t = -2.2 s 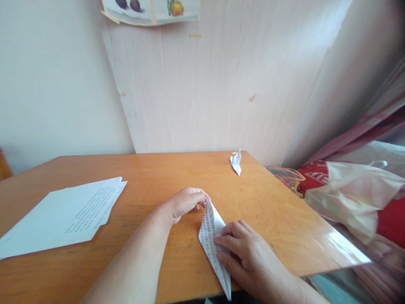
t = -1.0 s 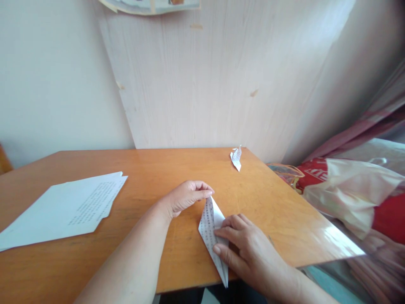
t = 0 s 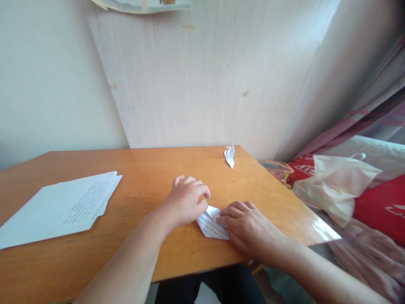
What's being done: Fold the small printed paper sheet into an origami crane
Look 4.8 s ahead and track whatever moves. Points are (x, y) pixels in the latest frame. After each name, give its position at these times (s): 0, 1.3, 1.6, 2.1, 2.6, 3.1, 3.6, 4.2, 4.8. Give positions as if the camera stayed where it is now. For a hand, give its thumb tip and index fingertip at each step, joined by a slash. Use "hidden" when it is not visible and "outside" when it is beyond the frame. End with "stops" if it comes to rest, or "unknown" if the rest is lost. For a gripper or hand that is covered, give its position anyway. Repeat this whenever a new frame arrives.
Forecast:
left hand: (202, 202)/(209, 202) (194, 225)/(196, 215) (176, 220)/(179, 221) (181, 225)/(182, 228) (182, 221)/(177, 230) (183, 220)/(180, 228) (183, 221)/(180, 228) (184, 220)/(180, 227) (180, 222)/(179, 230)
right hand: (230, 232)/(220, 229) (217, 217)/(209, 217) (218, 219)/(208, 218) stops

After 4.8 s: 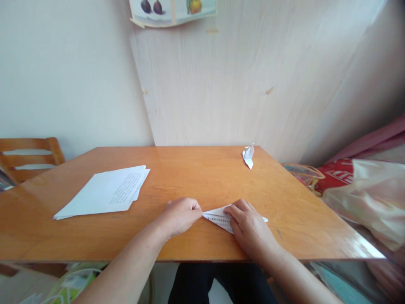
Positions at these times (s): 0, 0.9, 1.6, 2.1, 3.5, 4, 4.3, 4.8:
left hand: (199, 213)/(198, 220) (197, 210)/(199, 213) (235, 257)/(224, 221) (234, 262)/(224, 222) (224, 217)/(225, 214) (216, 217)/(221, 212) (217, 217)/(221, 213) (216, 218)/(216, 218)
right hand: (232, 215)/(224, 216) (226, 218)/(225, 220) (227, 218)/(226, 224) (226, 218)/(225, 223) (240, 215)/(230, 204) (238, 213)/(229, 206) (239, 204)/(233, 199) (223, 210)/(219, 210)

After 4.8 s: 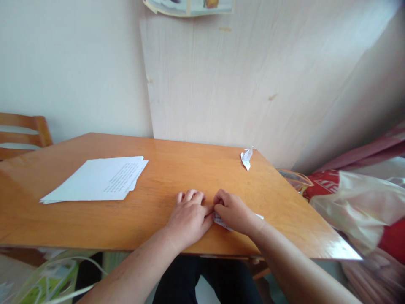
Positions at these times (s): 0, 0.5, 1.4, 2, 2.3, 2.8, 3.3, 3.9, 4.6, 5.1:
left hand: (213, 214)/(213, 214) (191, 206)/(196, 208) (192, 209)/(195, 210) (191, 211)/(195, 212) (193, 209)/(196, 211) (201, 204)/(201, 207) stops
right hand: (220, 207)/(216, 207) (214, 207)/(214, 207) (205, 209)/(213, 208) (211, 209)/(211, 206) (210, 209)/(202, 207) (211, 209)/(208, 209) stops

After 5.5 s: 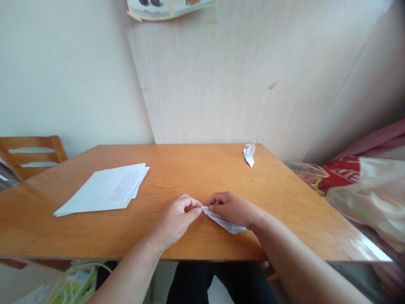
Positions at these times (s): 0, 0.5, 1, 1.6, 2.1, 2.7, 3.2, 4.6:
left hand: (201, 208)/(203, 212) (201, 207)/(202, 210) (198, 209)/(199, 213) (198, 209)/(197, 217) (193, 210)/(195, 215) (195, 218)/(205, 210) (208, 239)/(206, 214) (216, 236)/(213, 212)
right hand: (211, 210)/(209, 212) (211, 210)/(210, 212) (211, 211)/(209, 211) (213, 211)/(209, 210) (214, 213)/(213, 215) (210, 213)/(211, 214) (211, 212)/(214, 214) (219, 210)/(216, 212)

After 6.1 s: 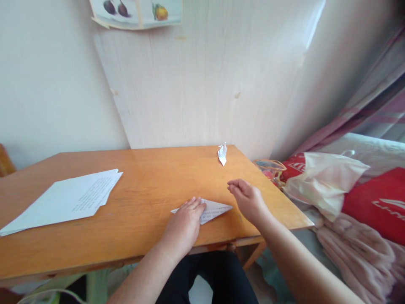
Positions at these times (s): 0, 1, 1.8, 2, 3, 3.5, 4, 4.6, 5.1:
left hand: (197, 216)/(207, 205) (203, 213)/(205, 203) (203, 214)/(206, 203) (203, 214)/(206, 203) (188, 226)/(186, 208) (174, 225)/(171, 208) (205, 217)/(209, 203) (205, 217)/(207, 202) (217, 231)/(209, 209)
right hand: (232, 187)/(228, 186) (209, 244)/(215, 211) (236, 225)/(236, 204) (213, 236)/(217, 206) (210, 246)/(214, 212) (210, 248)/(213, 212) (211, 250)/(213, 213) (214, 249)/(213, 214) (216, 248)/(212, 216)

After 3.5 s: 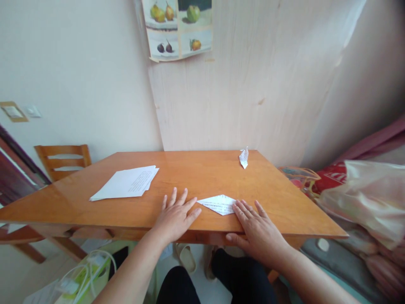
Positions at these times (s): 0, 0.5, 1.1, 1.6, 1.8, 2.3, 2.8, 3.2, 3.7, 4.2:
folded printed paper sheet: (221, 204) (227, 204) (228, 205) (227, 206) (228, 214) (228, 220) (225, 209) stops
left hand: (198, 211)/(195, 199) (225, 208)/(229, 198) (225, 209)/(227, 197) (236, 221)/(229, 203) (231, 239)/(229, 212) (212, 226)/(221, 221) (207, 202)/(208, 196) (202, 203)/(206, 199) (228, 219)/(227, 221) (220, 209)/(222, 210)
right hand: (228, 236)/(232, 207) (229, 238)/(232, 207) (232, 239)/(232, 208) (235, 238)/(232, 210) (240, 235)/(234, 216) (248, 228)/(242, 227) (241, 203)/(242, 207) (242, 201)/(243, 206) (243, 207)/(247, 210) (236, 216)/(237, 219)

